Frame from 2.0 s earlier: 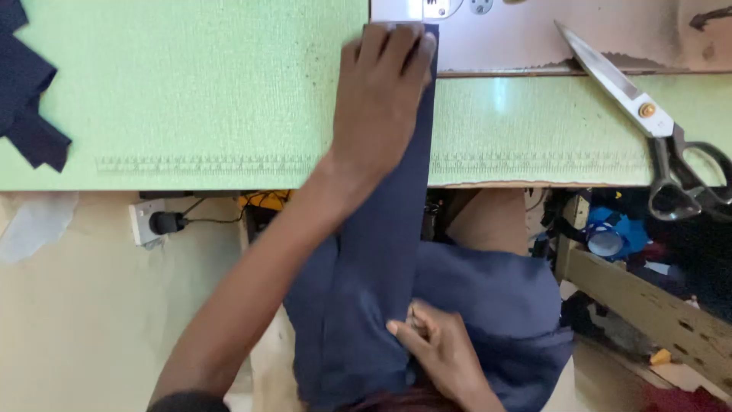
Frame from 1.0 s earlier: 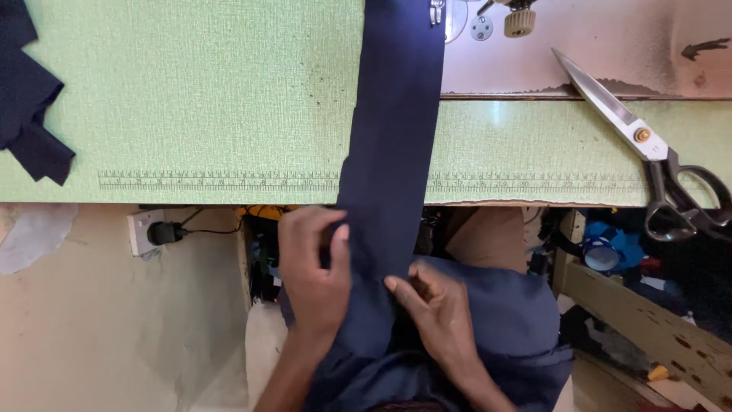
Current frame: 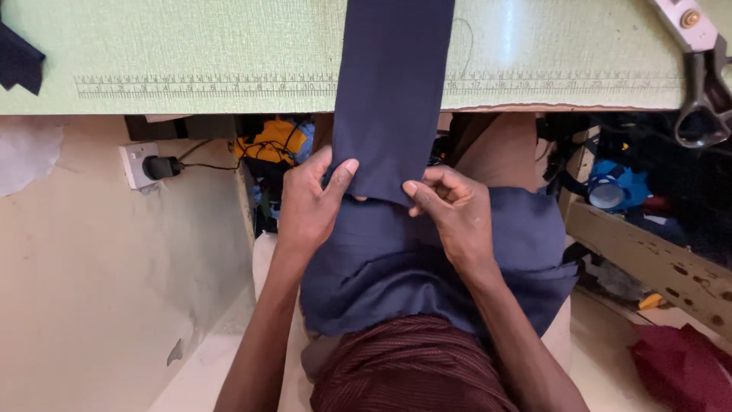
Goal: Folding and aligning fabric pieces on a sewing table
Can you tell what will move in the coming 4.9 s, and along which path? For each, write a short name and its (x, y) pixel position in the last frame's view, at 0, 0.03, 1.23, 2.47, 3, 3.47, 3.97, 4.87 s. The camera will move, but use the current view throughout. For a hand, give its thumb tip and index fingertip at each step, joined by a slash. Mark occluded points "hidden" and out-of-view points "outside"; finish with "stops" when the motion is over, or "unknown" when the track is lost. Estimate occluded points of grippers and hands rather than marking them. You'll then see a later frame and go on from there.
navy fabric strip: (392, 92) (393, 90) outside hidden hidden hidden hidden hidden
navy fabric strip: hidden hidden hidden hidden (356, 231) (347, 237) (357, 234) (360, 284)
left hand: (350, 158)/(358, 152) (350, 157)/(357, 151) (415, 96)/(431, 72) (304, 134)/(327, 135) (278, 203)/(277, 193) (267, 201)/(276, 188) (278, 199)/(286, 197) (290, 183)/(285, 181)
right hand: (410, 185)/(414, 180) (411, 186)/(415, 181) (428, 122)/(434, 139) (431, 225)/(412, 228) (287, 192)/(283, 179) (286, 195)/(283, 189) (302, 216)/(296, 213) (302, 283)/(303, 286)

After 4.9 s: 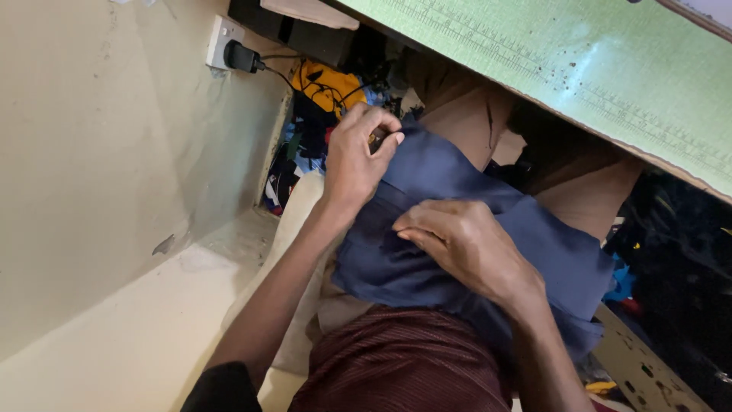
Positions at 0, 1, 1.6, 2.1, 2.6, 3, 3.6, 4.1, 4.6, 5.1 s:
navy fabric strip: (440, 257) (471, 233) (489, 231) (494, 218) (483, 185) (550, 124) (544, 139) (540, 121) (582, 60) (575, 59)
left hand: (397, 133)/(396, 128) (446, 172)/(440, 155) (392, 176)/(385, 166) (383, 158)/(354, 139) (280, 48)/(268, 73) outside (663, 14)/outside (668, 4)/outside (520, 103)/(521, 89) (515, 135)/(501, 136)
right hand: (399, 232)/(396, 235) (450, 166)/(456, 157) (556, 265)/(563, 271) (601, 253)/(614, 253) (608, 253)/(622, 252) (465, 285)/(495, 303) (459, 262)/(471, 289) (463, 251)/(483, 279) (484, 198)/(496, 230) (519, 171)/(525, 174)

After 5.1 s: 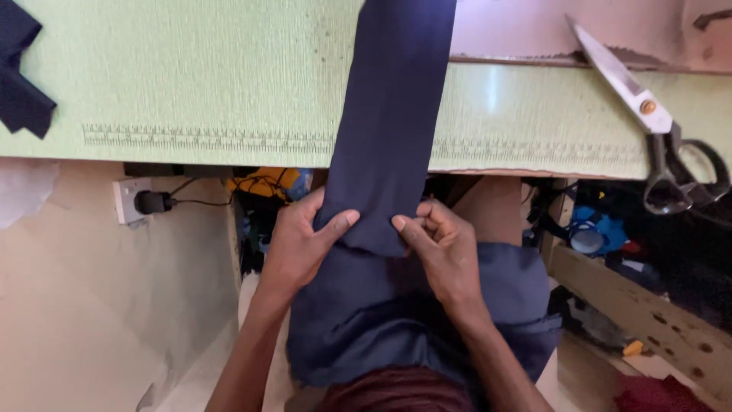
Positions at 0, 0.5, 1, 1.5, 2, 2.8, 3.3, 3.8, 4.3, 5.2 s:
navy fabric strip: (389, 120) (399, 98) (402, 51) (416, 11) (403, 67) hidden hidden hidden hidden hidden
navy fabric strip: hidden hidden hidden hidden hidden (363, 282) (344, 294) (337, 305) (331, 362) (328, 322)
left hand: (363, 206)/(359, 206) (407, 166)/(407, 140) (412, 142)/(423, 120) (427, 70)/(431, 60) (411, 52)/(436, 39) (289, 252)/(281, 239) (256, 257)/(260, 236) (270, 272)/(269, 260) (244, 267)/(245, 263) (253, 278)/(257, 272)
right hand: (400, 221)/(406, 222) (403, 220)/(403, 221) (425, 153)/(429, 157) (367, 344)/(357, 346) (510, 336)/(505, 329) (298, 231)/(299, 214) (283, 253)/(282, 241) (292, 264)/(291, 254) (268, 330)/(276, 327) (271, 274)/(271, 261)

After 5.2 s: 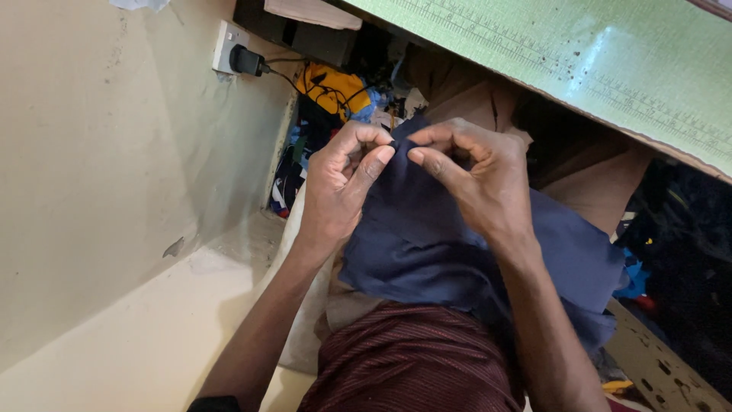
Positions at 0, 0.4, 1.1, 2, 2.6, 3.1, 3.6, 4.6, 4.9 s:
navy fabric strip: (446, 217) (441, 214) (480, 219) (495, 230) (491, 225) (468, 85) (561, 127) (544, 125) (593, 69)
left hand: (390, 146)/(391, 144) (375, 139)/(380, 123) (368, 163)/(373, 159) (375, 182)/(354, 171) (353, 149)/(347, 149) outside outside outside (597, 57)/(638, 37)
right hand: (408, 149)/(413, 137) (407, 148)/(411, 140) (593, 264)/(598, 256) (598, 254)/(607, 250) (616, 266)/(624, 261) (559, 281)/(567, 251) (455, 259)/(492, 282) (477, 239)/(500, 265) (470, 220)/(501, 250)

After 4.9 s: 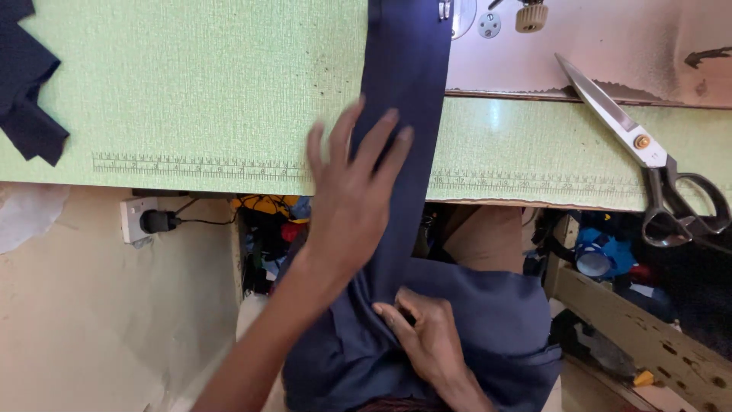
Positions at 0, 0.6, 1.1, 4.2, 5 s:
navy fabric strip: (403, 154) (388, 139) (386, 177) hidden hidden
left hand: (383, 159)/(406, 134) (356, 226)/(354, 218) (343, 228)/(342, 237) (286, 221)/(296, 211) (276, 295)/(270, 276)
right hand: (377, 304)/(413, 325) (392, 245)/(397, 255) (398, 260)/(401, 257) (571, 304)/(564, 291) (287, 274)/(282, 268)

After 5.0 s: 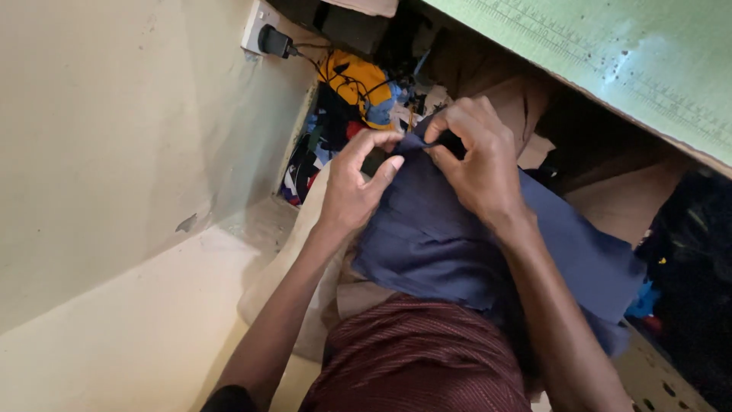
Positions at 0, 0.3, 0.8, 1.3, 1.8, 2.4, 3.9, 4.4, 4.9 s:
navy fabric strip: (452, 212) (450, 212) (441, 208) (448, 212) (467, 234) (475, 241) (522, 163) (579, 119) (577, 115)
left hand: (402, 158)/(402, 137) (411, 153)/(415, 136) (385, 132)/(410, 131) (432, 158)/(439, 162) (434, 163)/(443, 156) (459, 167)/(459, 164) outside outside outside
right hand: (422, 142)/(429, 131) (425, 141)/(433, 140) (428, 150)/(433, 167) (438, 166)/(431, 154) (454, 173)/(458, 171) (471, 175)/(483, 171) (614, 320)/(639, 298) (492, 233)/(522, 262) (494, 228)/(521, 256)

